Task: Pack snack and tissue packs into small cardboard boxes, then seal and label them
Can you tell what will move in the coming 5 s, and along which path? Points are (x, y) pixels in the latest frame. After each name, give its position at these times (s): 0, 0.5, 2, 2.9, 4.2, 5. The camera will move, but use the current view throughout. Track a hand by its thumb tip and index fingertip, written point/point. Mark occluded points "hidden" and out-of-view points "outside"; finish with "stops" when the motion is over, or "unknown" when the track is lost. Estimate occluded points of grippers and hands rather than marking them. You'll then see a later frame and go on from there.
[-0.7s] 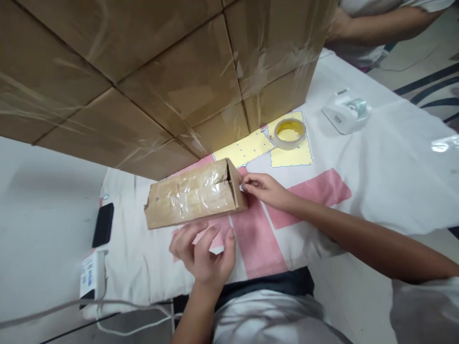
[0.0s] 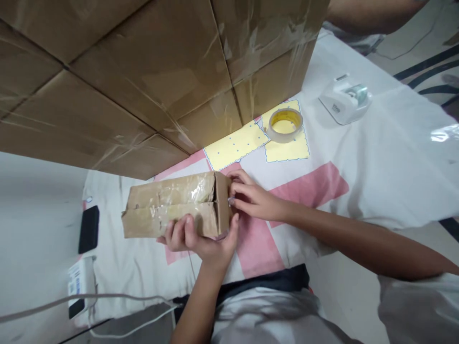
small taped cardboard box: (177, 206) (179, 203) (179, 201) (177, 200) (163, 215) (353, 175)
right hand: (230, 200)/(236, 201) (231, 200)/(235, 201) (228, 201)/(228, 188) (227, 207)/(224, 187) (209, 245)/(187, 180) outside/(451, 123)

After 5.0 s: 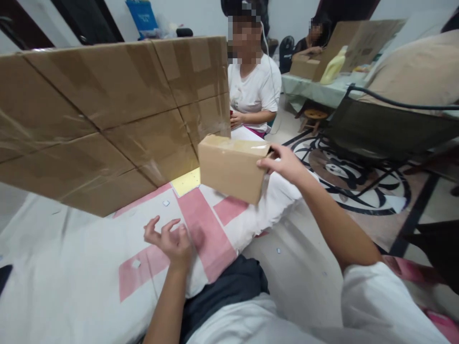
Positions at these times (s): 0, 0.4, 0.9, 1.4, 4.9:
small taped cardboard box: (233, 167) (263, 110) (241, 122) (241, 127) hidden
left hand: (182, 224)/(176, 221) (186, 217)/(185, 218) (185, 220)/(187, 218) (185, 217)/(187, 216) (110, 205)/(108, 208)
right hand: (255, 163)/(255, 152) (274, 104)/(282, 99) (238, 117)/(245, 109) (237, 127)/(245, 116) (133, 272)/(132, 280)

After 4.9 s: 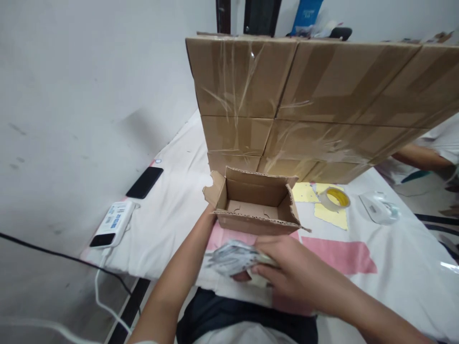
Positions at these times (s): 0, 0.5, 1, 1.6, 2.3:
small taped cardboard box: (255, 204) hidden hidden (249, 214) (247, 211)
printed snack pack: (235, 259) (239, 198) (252, 213) (252, 213) hidden
right hand: (256, 266)/(251, 271) (252, 199)/(254, 199) (301, 186)/(299, 181) (304, 222)/(283, 206) (282, 223)/(284, 195)

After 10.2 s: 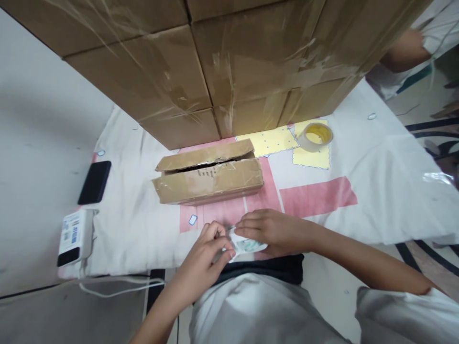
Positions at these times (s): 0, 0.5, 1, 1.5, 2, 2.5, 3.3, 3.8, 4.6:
small taped cardboard box: (209, 175) (209, 175) (209, 175) (209, 175) (209, 175) (209, 175) (210, 176) (212, 173) outside
white tape dispenser: (246, 243) (246, 237) (254, 233) (397, 128) (385, 125) (379, 126) stops
left hand: (232, 249)/(231, 257) (225, 243)/(219, 253) (223, 242)/(219, 252) (232, 242)/(229, 251) (218, 228)/(218, 234) (214, 226)/(217, 224) (216, 194)/(210, 171) (214, 196)/(211, 177) (249, 217)/(243, 224)
right hand: (254, 253)/(235, 240) (255, 241)/(237, 231) (267, 242)/(247, 227) (384, 134)/(407, 123) (367, 119)/(385, 111) (220, 225)/(221, 231) (205, 163)/(213, 168) (244, 185)/(230, 139) outside

